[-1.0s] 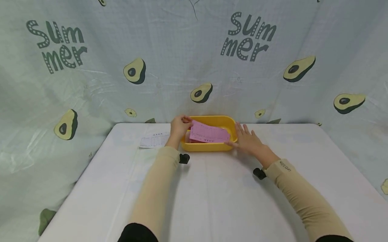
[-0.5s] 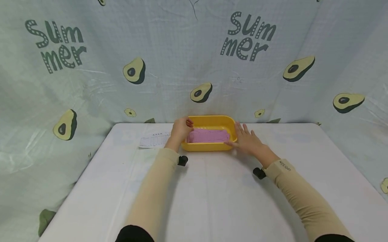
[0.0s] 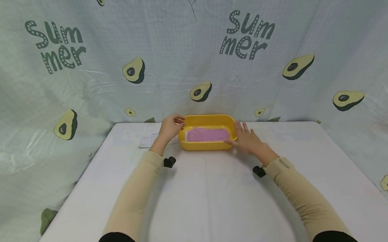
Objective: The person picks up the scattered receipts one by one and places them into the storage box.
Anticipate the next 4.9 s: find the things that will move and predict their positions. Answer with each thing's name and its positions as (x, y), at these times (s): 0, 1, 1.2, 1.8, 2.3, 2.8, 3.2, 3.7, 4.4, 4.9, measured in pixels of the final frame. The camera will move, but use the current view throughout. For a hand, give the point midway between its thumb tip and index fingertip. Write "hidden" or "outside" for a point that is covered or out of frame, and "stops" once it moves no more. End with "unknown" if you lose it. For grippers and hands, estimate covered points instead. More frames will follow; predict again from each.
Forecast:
white paper receipt: (154, 140) (154, 140) (154, 140) (154, 140) (159, 139) (157, 139) (151, 135) (147, 125) (163, 112) (186, 111)
left hand: (182, 122) (144, 125) (139, 132) (132, 142) (136, 144) (135, 143) (129, 140) (127, 131) (145, 117) (166, 113)

